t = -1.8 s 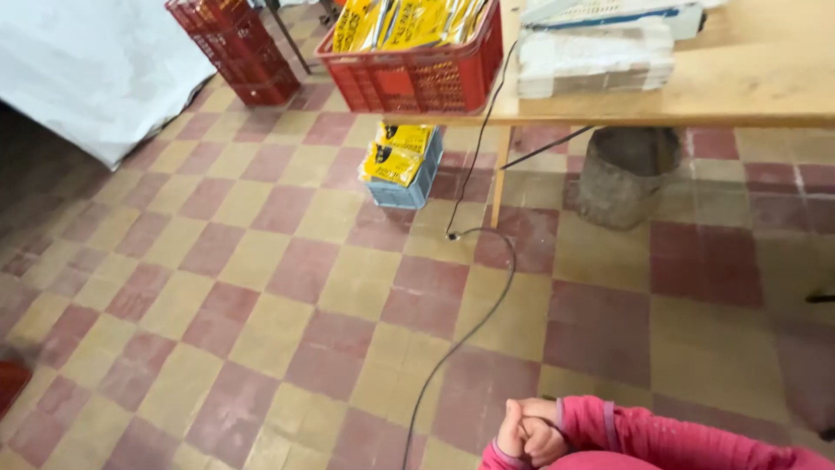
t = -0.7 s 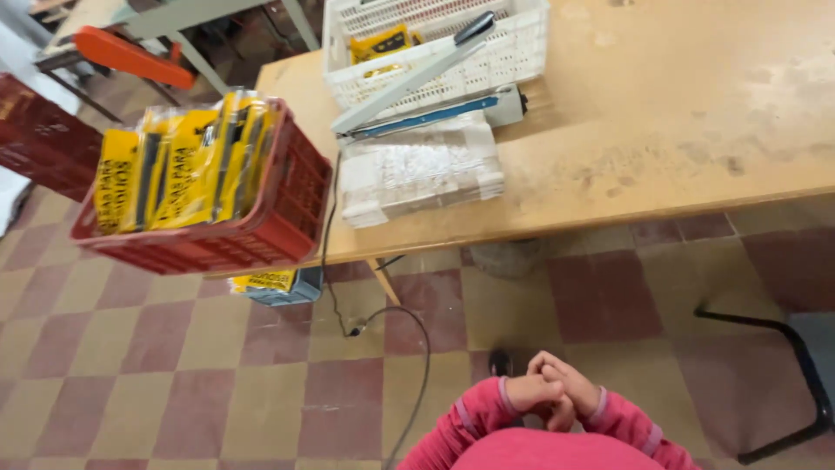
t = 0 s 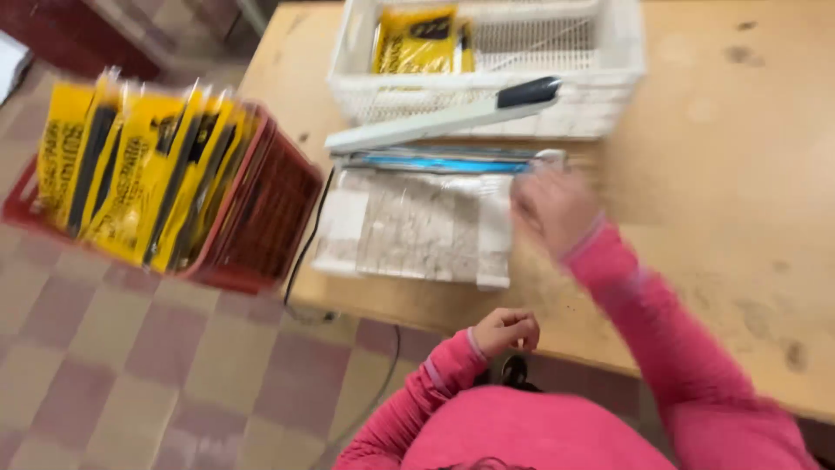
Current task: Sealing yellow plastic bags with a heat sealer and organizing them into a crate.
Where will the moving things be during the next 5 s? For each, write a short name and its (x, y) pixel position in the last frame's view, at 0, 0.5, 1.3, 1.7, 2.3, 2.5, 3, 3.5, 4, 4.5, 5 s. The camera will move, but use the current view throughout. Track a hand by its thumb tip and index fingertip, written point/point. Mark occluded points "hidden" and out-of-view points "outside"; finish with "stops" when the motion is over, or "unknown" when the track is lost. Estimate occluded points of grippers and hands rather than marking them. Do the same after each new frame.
heat sealer's gray lever with black handle: (444, 119) (445, 139) (450, 152) (448, 152) (446, 154) (444, 148) (429, 112) stops
yellow pack of garbage bags: (141, 176) (141, 176) (141, 176) (141, 176) (141, 176) (141, 176) (119, 160) (138, 167) (239, 193) (357, 206) (417, 255)
left hand: (538, 329)/(537, 347) (475, 294)/(473, 305) (504, 235)/(495, 243) (469, 230)/(458, 237) (160, 208)/(151, 193) (169, 195)/(146, 188) (158, 190)/(149, 188) (167, 191)/(161, 184) (287, 224)/(283, 210) (306, 197)/(306, 179) (365, 175)/(373, 184)
right hand: (510, 205)/(518, 200) (497, 115)/(527, 134) (503, 134)/(517, 153) (503, 130)/(526, 150) (501, 130)/(525, 151) (511, 121)/(531, 146) (386, 180)/(389, 168) (292, 224)/(289, 213) (281, 186)/(296, 178) (379, 223)/(387, 197) (476, 199)/(478, 201)

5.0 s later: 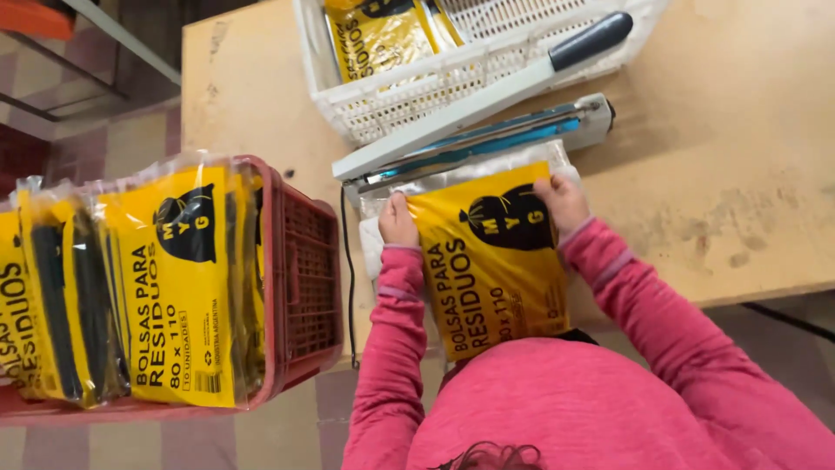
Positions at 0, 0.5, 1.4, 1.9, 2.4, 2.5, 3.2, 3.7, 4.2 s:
heat sealer's gray lever with black handle: (485, 102) (485, 102) (485, 102) (485, 102) (485, 102) (485, 102) (478, 137) stops
yellow pack of garbage bags: (489, 261) (486, 259) (487, 241) (488, 240) (487, 239) (486, 237) (488, 248) (485, 253) (477, 258)
left hand: (398, 196)/(408, 202) (401, 223)/(401, 230) (399, 197)/(400, 191) (403, 203)/(406, 185) (402, 201)/(403, 184) (402, 199)/(402, 186) (399, 192)/(392, 191) (421, 215)/(398, 213) (434, 220)/(409, 234)
right hand: (534, 179)/(534, 181) (526, 163)/(530, 164) (517, 137)/(514, 134) (527, 141)/(517, 140) (528, 133)/(524, 127) (526, 131)/(524, 126) (481, 113)/(490, 124) (474, 121)/(485, 127) (466, 127)/(489, 135)

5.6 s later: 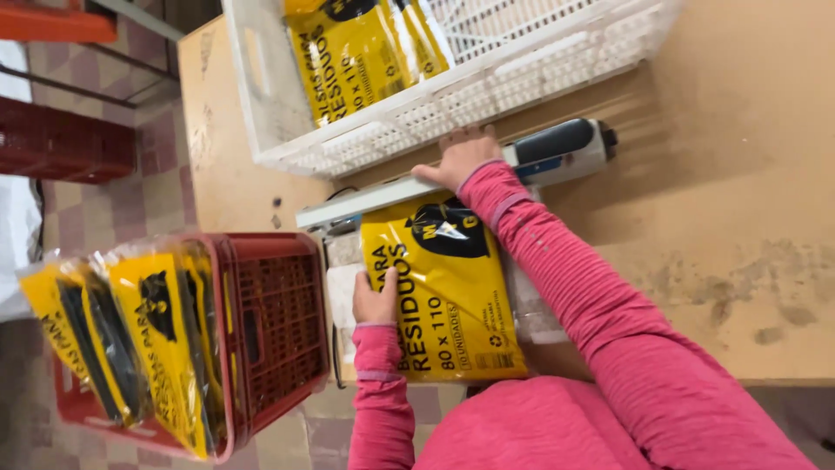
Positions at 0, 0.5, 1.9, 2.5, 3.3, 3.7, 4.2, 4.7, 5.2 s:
heat sealer's gray lever with black handle: (431, 181) (418, 183) (417, 162) stops
yellow pack of garbage bags: (441, 287) (424, 293) (420, 310) (398, 308) (427, 117) (443, 12) stops
yellow pack of garbage bags: (159, 346) (159, 346) (159, 346) (159, 346) (159, 346) (159, 346) (144, 353) (191, 355) (368, 294)
left hand: (394, 271)/(378, 280) (382, 268)/(368, 281) (376, 309)/(368, 308) (356, 315)/(354, 317) (185, 412)/(169, 408) (218, 373)/(176, 364) (208, 341)/(177, 330) (258, 360)/(232, 328) (327, 276)/(320, 257)
right hand: (411, 169)/(449, 155) (406, 168)/(450, 165) (437, 201)/(442, 202) (427, 214)/(432, 214) unknown

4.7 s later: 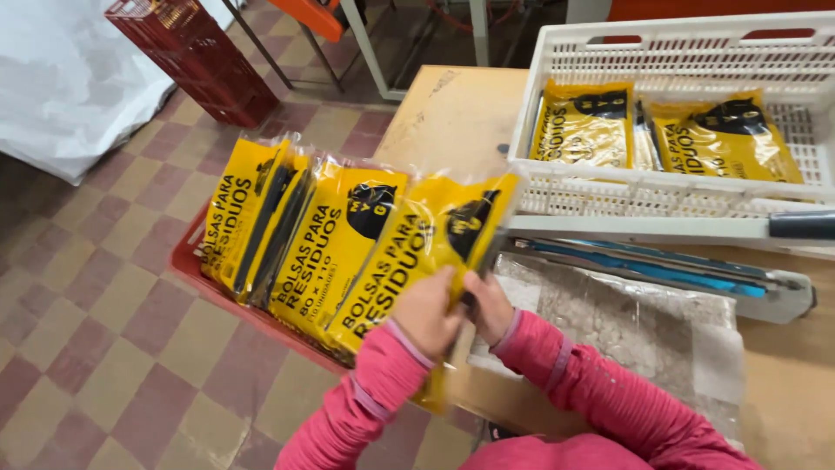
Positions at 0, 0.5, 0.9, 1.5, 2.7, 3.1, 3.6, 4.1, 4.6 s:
heat sealer's gray lever with black handle: (678, 227) (678, 227) (678, 227) (678, 227) (678, 227) (646, 251) (638, 260) stops
yellow pack of garbage bags: (424, 268) (574, 311) (611, 355) (610, 359) (608, 357) (609, 363) (611, 361) stops
left hand: (457, 308)/(453, 269) (514, 281)/(504, 264) (562, 297)/(553, 286) (547, 269)/(540, 273) (542, 257)/(536, 263) (542, 258)/(535, 262) (562, 290)/(544, 295) (570, 312)/(545, 317) (573, 313)/(547, 317)
right hand: (458, 274)/(458, 258) (603, 323)/(621, 298) (685, 322)/(696, 313) (695, 294)/(707, 294) (672, 235)/(676, 235) (650, 226)/(665, 244) (654, 238)/(659, 254) stops

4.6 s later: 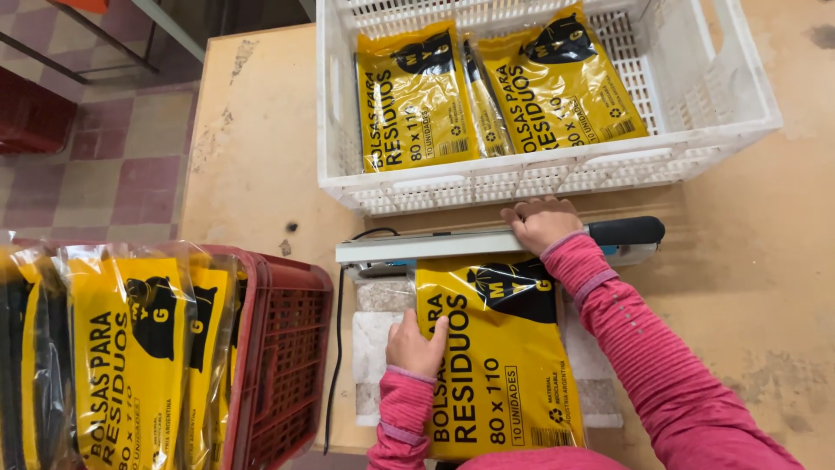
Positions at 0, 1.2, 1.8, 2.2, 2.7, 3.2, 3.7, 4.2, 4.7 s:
heat sealer's gray lever with black handle: (496, 242) (496, 243) (517, 241) stops
yellow pack of garbage bags: (498, 355) (495, 340) (491, 323) (468, 328) (435, 40) (420, 96) stops
yellow pack of garbage bags: (128, 366) (128, 366) (128, 366) (128, 366) (128, 366) (128, 366) (106, 354) (358, 349) (498, 359)
left hand: (449, 323)/(425, 333) (451, 324)/(427, 327) (434, 344)/(426, 343) (401, 373)/(388, 368) outside (203, 385)/(157, 360) (169, 362)/(150, 354) (440, 432)/(419, 389) (451, 321)/(417, 290)
right hand: (502, 213)/(518, 221) (514, 219)/(517, 221) (538, 310)/(557, 280) (523, 374)/(530, 346) outside (414, 250)/(407, 229) (311, 417)/(295, 392) (412, 328)/(425, 308) (556, 296)/(568, 281)

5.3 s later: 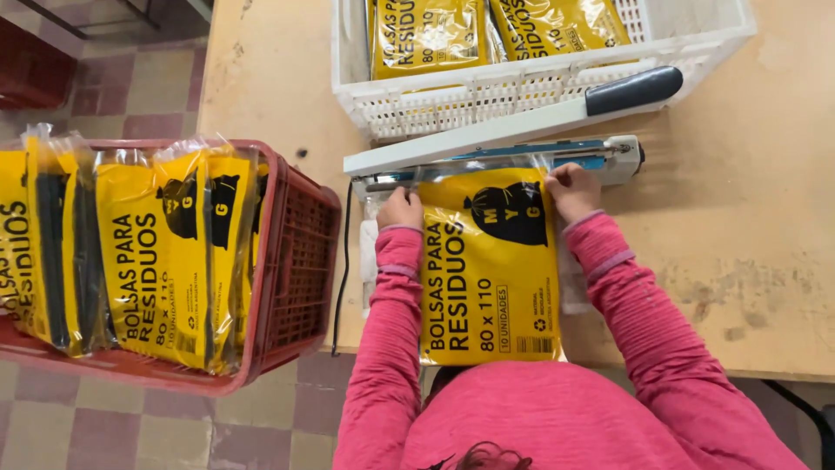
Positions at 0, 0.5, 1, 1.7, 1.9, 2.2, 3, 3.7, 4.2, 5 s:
heat sealer's gray lever with black handle: (514, 128) (514, 128) (514, 128) (492, 156) (489, 157) (494, 150) (491, 157) (497, 157) (502, 152) (516, 132)
yellow pack of garbage bags: (489, 261) (487, 260) (492, 256) (491, 263) (491, 268) (481, 263) (482, 259) (488, 261) (494, 263) (463, 263)
left hand: (415, 196)/(413, 201) (412, 184)/(409, 193) (413, 181)/(413, 190) (415, 186)/(410, 191) (423, 191)/(414, 197) (434, 216)/(421, 218) (437, 232)/(417, 225) (449, 234)/(431, 229) (450, 230)/(433, 234) (395, 280)/(389, 273)
right hand: (544, 180)/(549, 177) (548, 171)/(556, 167) (548, 159)/(550, 157) (494, 138)/(503, 140) (489, 134)/(504, 139) (482, 129)/(505, 132) (480, 132)/(508, 146) (484, 135)/(510, 142) (490, 119)/(508, 135) (495, 264)/(513, 242)

